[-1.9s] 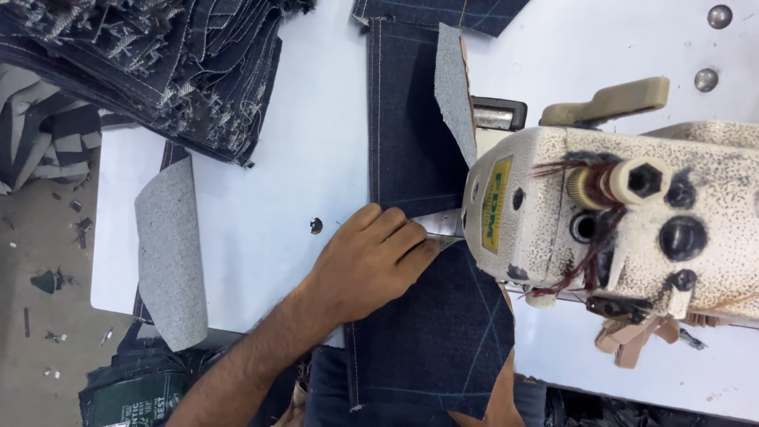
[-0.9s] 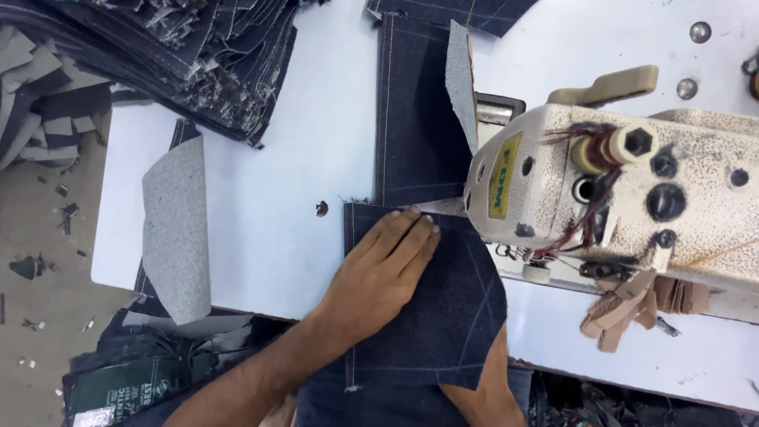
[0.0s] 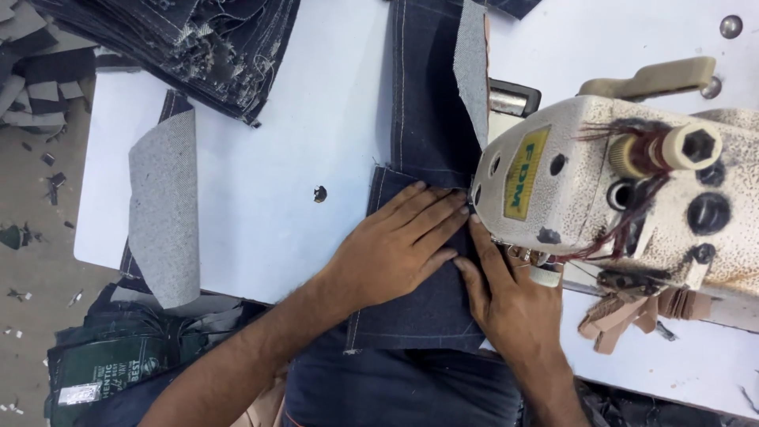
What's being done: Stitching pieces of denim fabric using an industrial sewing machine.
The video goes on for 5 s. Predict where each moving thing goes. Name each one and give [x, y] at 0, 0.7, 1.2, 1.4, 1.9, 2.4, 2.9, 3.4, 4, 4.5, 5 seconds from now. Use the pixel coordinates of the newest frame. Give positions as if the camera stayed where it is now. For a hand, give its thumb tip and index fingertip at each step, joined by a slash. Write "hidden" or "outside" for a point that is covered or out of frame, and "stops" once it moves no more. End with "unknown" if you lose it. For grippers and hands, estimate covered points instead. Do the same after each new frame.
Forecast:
dark denim pocket piece: [427, 267] [432, 264] [441, 258] [441, 262] [437, 248] [431, 250] [433, 242] [431, 241] [428, 233] [430, 224] [432, 186]
left hand: [455, 259]/[462, 211] [457, 251]/[465, 206] [463, 249]/[470, 211] [464, 252]/[473, 218] [411, 347]/[430, 314] [412, 339]/[419, 315] [412, 336]/[416, 316] [414, 337]/[413, 322] [409, 327]/[428, 307] [408, 326]/[426, 306] [419, 286]/[438, 268]
right hand: [459, 260]/[476, 221] [464, 253]/[480, 213] [473, 252]/[506, 209] [471, 276]/[496, 238] [471, 353]/[479, 330] [421, 359]/[435, 334] [423, 350]/[435, 334] [424, 348]/[436, 335] [428, 342]/[442, 314] [432, 340]/[444, 311] [442, 305]/[455, 274]

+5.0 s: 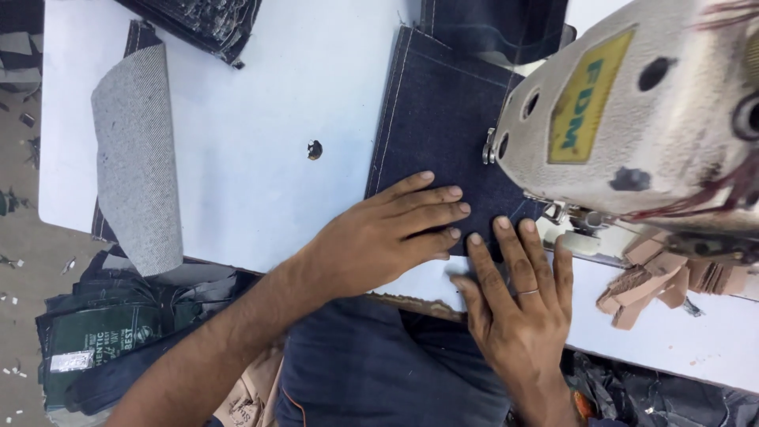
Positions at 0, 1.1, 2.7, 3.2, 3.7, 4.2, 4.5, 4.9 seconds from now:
dark denim pocket piece: [453, 140] [491, 43] [497, 29] stops
denim pocket piece with grey underside: [136, 154] [136, 154] [157, 160] [166, 143] [182, 144] [294, 196] [322, 217] [344, 258]
tan fabric strip: hidden hidden hidden hidden hidden outside [472, 337] [470, 269]
left hand: [434, 255]/[455, 235] [467, 156]/[478, 136] [166, 210]/[77, 168] [174, 187]/[105, 144] [179, 182]/[111, 134] [380, 270]/[374, 212] [346, 177]/[332, 112] [363, 202]/[346, 171]
right hand: [457, 276]/[473, 242] [483, 189]/[511, 161] outside [758, 162]/outside [656, 269]/[715, 249] outside [517, 276]/[542, 252] [486, 234]/[503, 212]

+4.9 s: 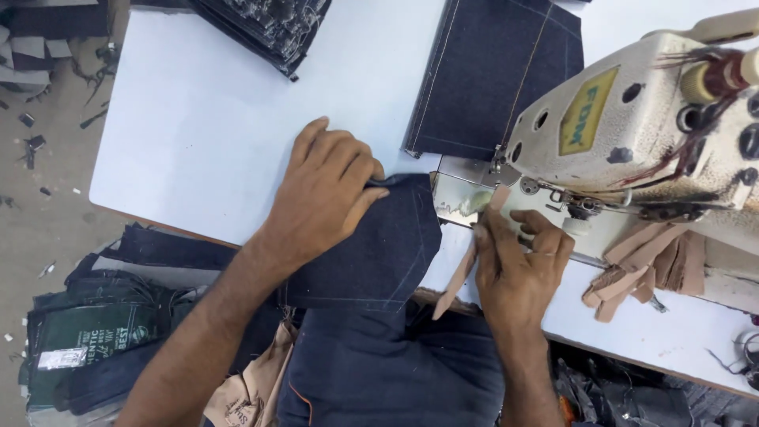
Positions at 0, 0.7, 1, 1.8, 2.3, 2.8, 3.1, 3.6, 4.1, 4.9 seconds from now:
denim pocket piece with grey underside: [362, 243] [444, 260] [443, 258] [451, 263] [456, 251] [460, 253] [450, 241] [443, 234] [449, 230] [453, 227]
left hand: [384, 195]/[373, 167] [473, 227]/[482, 201] [460, 211]/[476, 202] [471, 217]/[479, 213] [472, 191]/[488, 185] [462, 227]/[478, 202] [462, 238]/[476, 201] [461, 230]/[476, 195] [465, 222]/[478, 188] [467, 212]/[481, 184]
right hand: [482, 230]/[497, 211] [468, 276]/[478, 241] [467, 277]/[477, 248] [469, 274]/[479, 246] [469, 274]/[479, 246] [475, 290]/[487, 257] [507, 249]/[528, 216] [472, 239]/[490, 203] [476, 231]/[495, 192] [484, 225]/[503, 186]

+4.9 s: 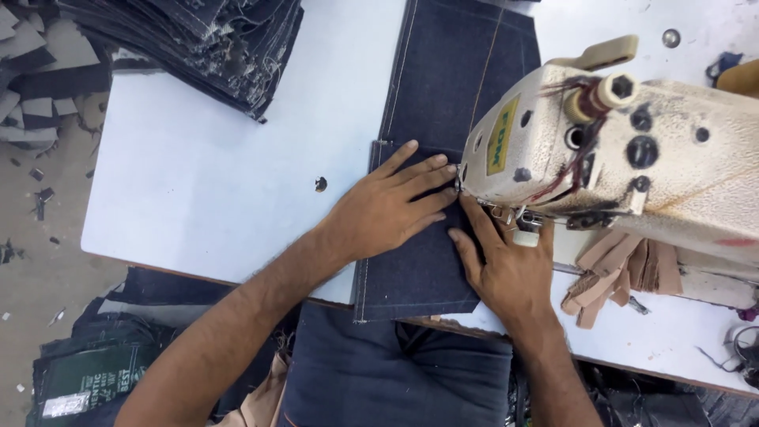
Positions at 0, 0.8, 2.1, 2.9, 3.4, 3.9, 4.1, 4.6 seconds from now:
denim pocket piece with grey underside: [425, 237] [430, 230] [426, 216] [429, 158] [442, 103] [463, 82] [446, 102] [446, 102]
left hand: [439, 222]/[450, 194] [410, 315]/[423, 295] [408, 306]/[421, 294] [417, 254]/[435, 241] [433, 205]/[443, 189] [442, 174]/[450, 160] [426, 197]/[432, 185] [415, 242]/[425, 226]
right hand: [455, 233]/[469, 194] [423, 345]/[431, 323] [424, 331]/[438, 302] [427, 290]/[448, 253] [437, 236]/[461, 200] [457, 220]/[475, 208] [531, 253]/[542, 235] [649, 198]/[664, 194]

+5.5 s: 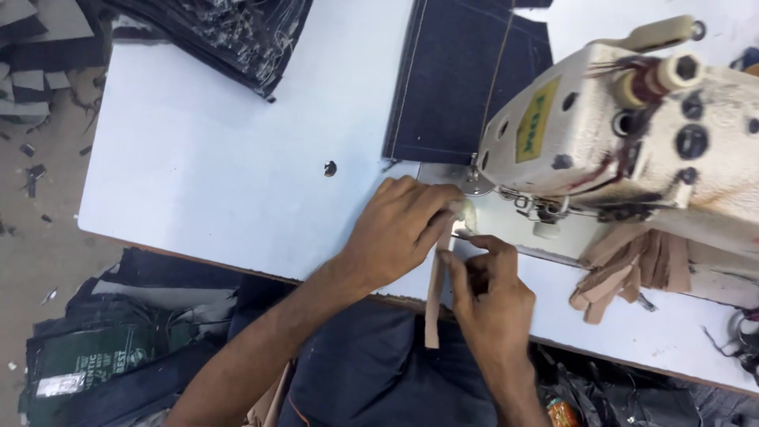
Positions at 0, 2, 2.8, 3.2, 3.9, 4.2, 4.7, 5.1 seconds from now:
chalk-marked denim pocket piece: hidden hidden hidden hidden hidden hidden [304, 275] [405, 239]
small stack of denim pocket pieces: hidden outside outside outside [238, 206] [227, 187] [191, 173] [191, 173]
tan fabric strip: [436, 282] [461, 223] [474, 224] [467, 235] [446, 274] [441, 272] [435, 266] [430, 294]
left hand: [449, 218]/[455, 197] outside outside outside [209, 174]/[185, 131] [182, 141]/[142, 109] [238, 288]/[228, 253] [400, 228]/[388, 180]
right hand: [453, 260]/[478, 245] [447, 269]/[459, 240] [458, 264]/[470, 238] unknown

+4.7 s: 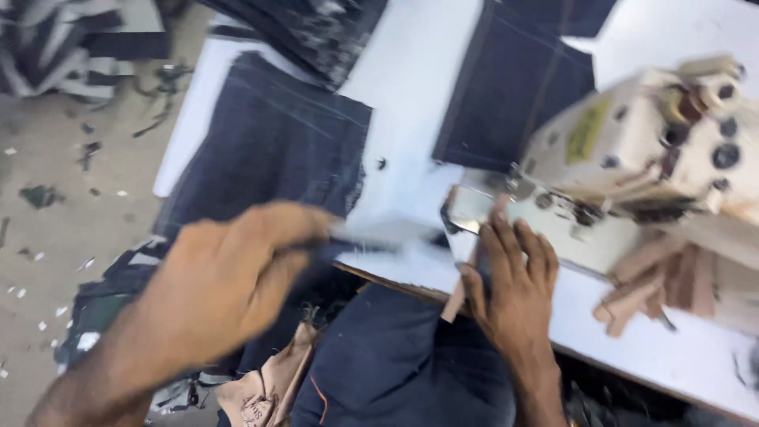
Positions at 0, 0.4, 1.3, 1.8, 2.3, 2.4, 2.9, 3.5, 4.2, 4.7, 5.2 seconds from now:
chalk-marked denim pocket piece: [368, 243] [450, 234] [461, 262] [454, 272] [453, 267] [453, 266] [453, 268] [457, 245] [456, 245] [461, 236] [471, 226]
tan fabric strip: [472, 267] [464, 293] hidden hidden hidden hidden hidden hidden hidden hidden hidden
left hand: [309, 245]/[305, 213] [446, 224]/[441, 177] [476, 304]/[495, 242] [467, 310]/[489, 254] [478, 273]/[489, 222] [480, 269]/[491, 220] [479, 261]/[492, 220] [475, 257]/[490, 216] [477, 249]/[494, 203] [484, 237]/[499, 194] [427, 315]/[469, 272]
right hand: [471, 263]/[490, 227] [470, 276]/[492, 241] [457, 297]/[478, 246] [461, 296]/[482, 248] [462, 298]/[483, 258] [463, 298]/[483, 258] [466, 296]/[486, 250] [497, 264]/[521, 230] [485, 249]/[505, 213] [490, 238]/[509, 204] [498, 297]/[513, 276]

